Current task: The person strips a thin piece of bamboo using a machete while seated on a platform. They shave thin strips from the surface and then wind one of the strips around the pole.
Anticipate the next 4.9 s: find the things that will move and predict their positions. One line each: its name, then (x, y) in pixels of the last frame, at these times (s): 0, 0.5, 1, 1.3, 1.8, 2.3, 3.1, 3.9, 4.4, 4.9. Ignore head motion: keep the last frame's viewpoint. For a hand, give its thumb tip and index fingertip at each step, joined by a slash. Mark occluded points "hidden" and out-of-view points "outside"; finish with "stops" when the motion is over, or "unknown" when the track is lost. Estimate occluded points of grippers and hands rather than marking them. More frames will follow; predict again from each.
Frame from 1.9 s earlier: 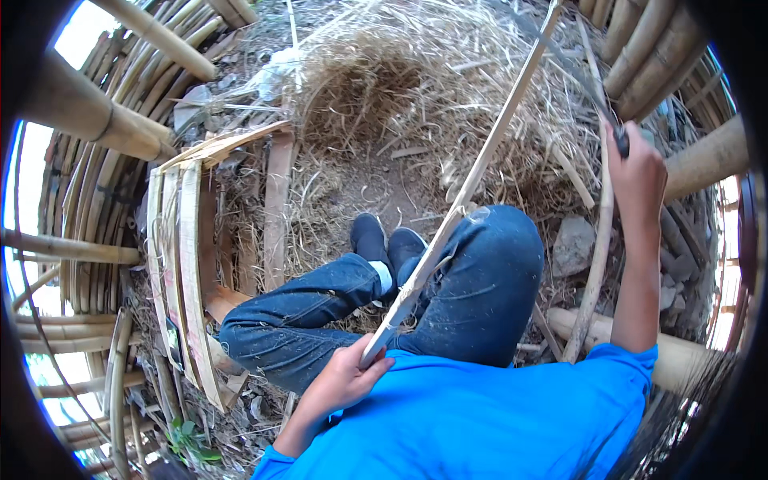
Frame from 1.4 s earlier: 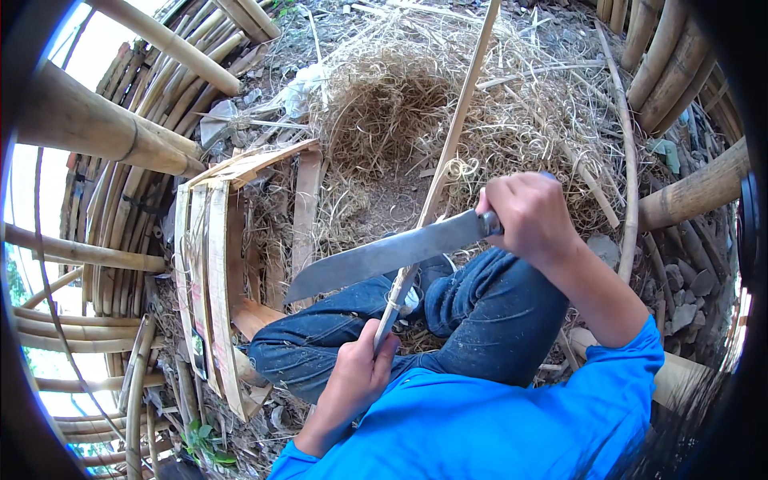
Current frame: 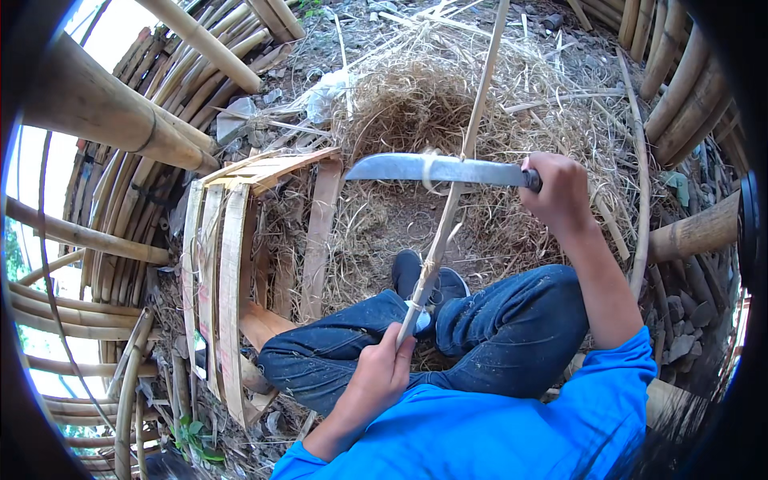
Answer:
machete with black handle: (444, 169) (414, 196) (432, 176) (503, 105) (413, 215) (528, 120) (575, 137) (525, 122) (532, 142) (533, 102)
long thin bamboo strip: (462, 174) (461, 169) (462, 171) (479, 165) (488, 161) (502, 196) (392, 213) (469, 197) (472, 212) (461, 201)
left hand: (408, 333)/(405, 333) (404, 328)/(401, 333) (417, 323)/(414, 325) (419, 329)/(417, 333) (399, 344)/(399, 348) (397, 369)/(393, 370) (330, 366)/(330, 359) (354, 356)/(357, 342) (349, 355)/(351, 341) (350, 372)/(351, 357)
right hand: (521, 174)/(524, 173) (509, 206)/(515, 205) (519, 171)/(524, 172) (553, 150)/(556, 160) (500, 204)/(508, 204) (569, 156)/(570, 163) (583, 173)/(590, 181) (563, 150)/(567, 153) (575, 163)/(582, 164) (553, 149)/(557, 163)

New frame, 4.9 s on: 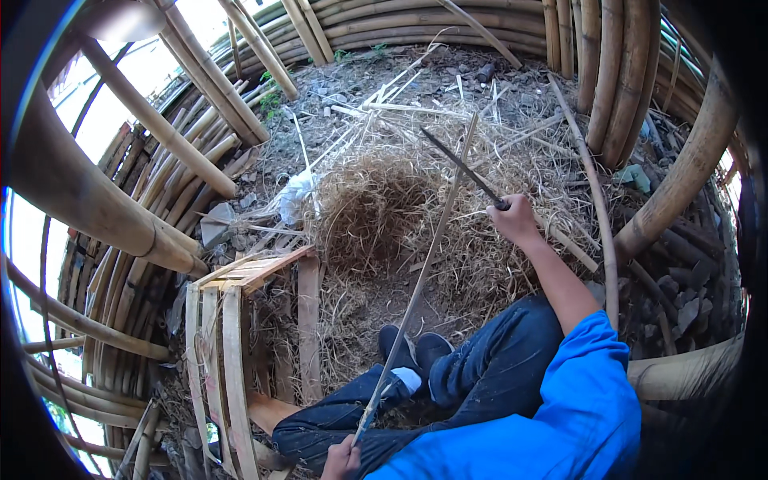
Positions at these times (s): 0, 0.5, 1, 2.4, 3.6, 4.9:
machete with black handle: (466, 169) (430, 236) (444, 165) (457, 188) (537, 184) (561, 240)
long thin bamboo strip: (425, 274) (379, 278) (398, 264) (410, 286) (368, 287) (526, 339)
left hand: (357, 439)/(356, 426) (350, 437)/(346, 430) (350, 443)/(347, 441) (351, 455)/(351, 458) (360, 451)/(363, 455) outside/(378, 476)
right hand: (492, 205)/(500, 215) (466, 254)/(475, 256) (495, 191)/(497, 195) (497, 208)/(503, 211) (534, 196)/(540, 201) (594, 276)/(598, 280)

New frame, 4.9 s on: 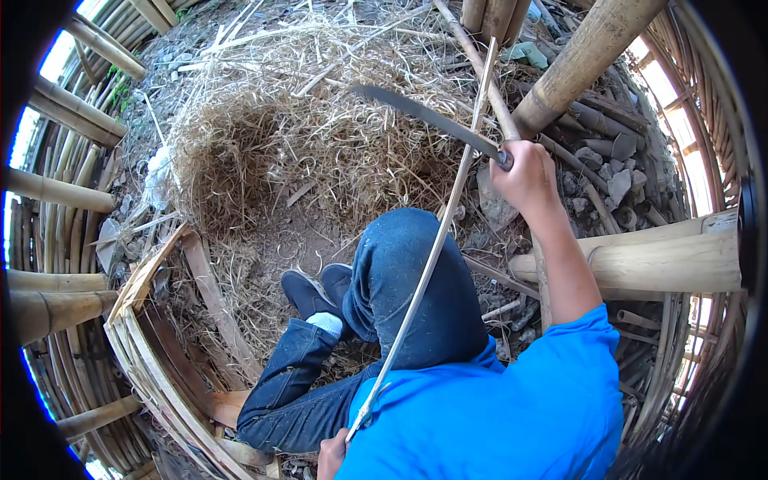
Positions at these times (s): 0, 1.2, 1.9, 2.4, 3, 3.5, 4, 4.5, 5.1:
machete with black handle: (439, 121) (436, 76) (430, 67) (427, 80) (508, 51) (482, 99) (463, 99) (418, 50) (369, 86)
long thin bamboo strip: (439, 240) (434, 225) (425, 218) (421, 216) (396, 212) (381, 230) (385, 219) (393, 207) (422, 194)
left hand: (350, 439)/(349, 432) (359, 432)/(359, 429) (365, 432)/(363, 428) (360, 429)/(360, 423) (355, 421)/(358, 418) (354, 423)/(359, 423) (360, 414)/(359, 419) (356, 415)/(356, 424) (358, 399)/(355, 409)
right hand: (495, 156)/(502, 160) (501, 100)/(507, 96) (501, 106)/(507, 103) (486, 102)/(494, 107) (534, 82)/(540, 92) (474, 172)/(486, 184) (493, 157)/(484, 140) (456, 67)/(458, 81) (425, 102)/(437, 105)

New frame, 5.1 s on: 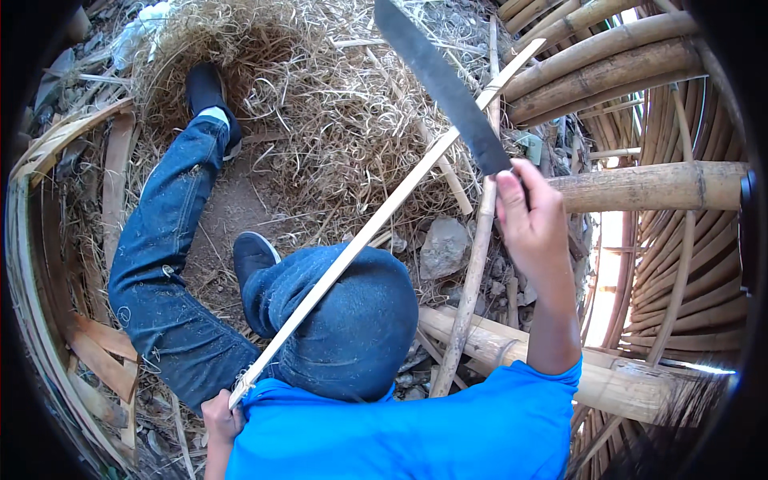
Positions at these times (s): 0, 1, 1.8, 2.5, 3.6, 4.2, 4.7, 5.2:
machete with black handle: (458, 106) (570, 166) (581, 189) (588, 201) (594, 215) (557, 218) (589, 222) (553, 241)
long thin bamboo strip: (384, 214) (440, 274) (438, 272) (435, 267) (435, 269) (425, 266) (426, 267) (413, 268)
right hand: (505, 167)/(500, 170) (577, 242)/(570, 238) (579, 246)/(561, 252) (586, 260)/(565, 265) (576, 272)/(554, 278) (567, 275)/(544, 280) (569, 281)/(548, 280) (546, 295)/(527, 297)

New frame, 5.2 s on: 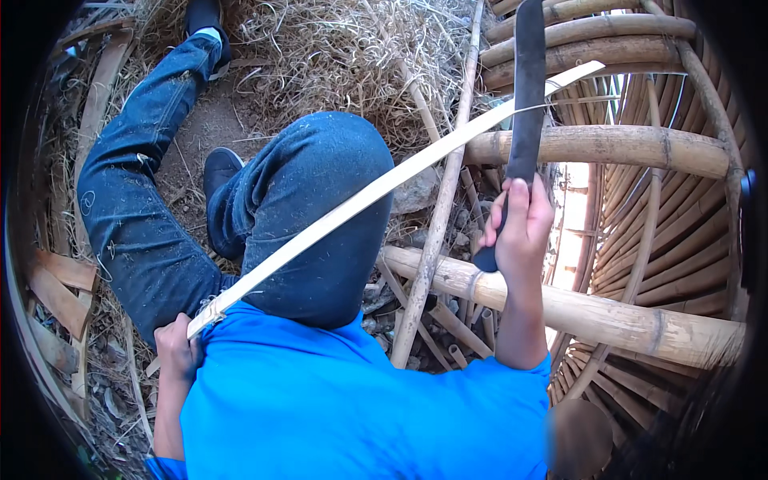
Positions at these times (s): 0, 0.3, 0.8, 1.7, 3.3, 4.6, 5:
machete with black handle: (527, 126) (528, 120) (552, 119) (530, 127) (481, 125) (388, 155) (382, 170)
long thin bamboo strip: (386, 184) (386, 184) (386, 180) (382, 178) (368, 180) (345, 203) (304, 226)
right hand: (525, 175)/(505, 184) (541, 166)/(517, 178) (523, 177)/(508, 186) (532, 170)/(508, 182) (492, 181)/(473, 205) (443, 208)/(442, 223) (365, 253)/(370, 256)

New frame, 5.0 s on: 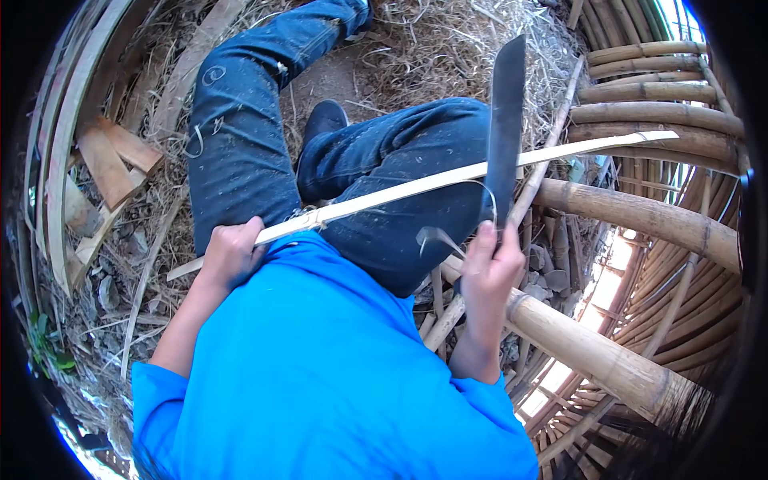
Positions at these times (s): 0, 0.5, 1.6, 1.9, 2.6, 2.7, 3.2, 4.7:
machete with black handle: (502, 162) (404, 182) (349, 193) (353, 197) (358, 198) (379, 187) (385, 188) (612, 199)
long thin bamboo strip: (402, 191) (377, 195) (344, 198) (340, 198) (333, 202) (332, 204) (335, 196) (426, 228)
left hand: (267, 237)/(255, 234) (270, 235)/(258, 232) (272, 233)/(261, 229) (272, 231)/(261, 228) (270, 232)/(260, 230) (270, 231)/(260, 230) (272, 229)/(262, 225) (268, 271)/(262, 269)
right hand: (466, 224)/(465, 230) (393, 244)/(395, 248) (365, 244)/(366, 258) (374, 244)/(378, 252) (378, 251)/(377, 261) (376, 249)/(373, 258) (381, 250)/(376, 257) (604, 233)/(584, 228)

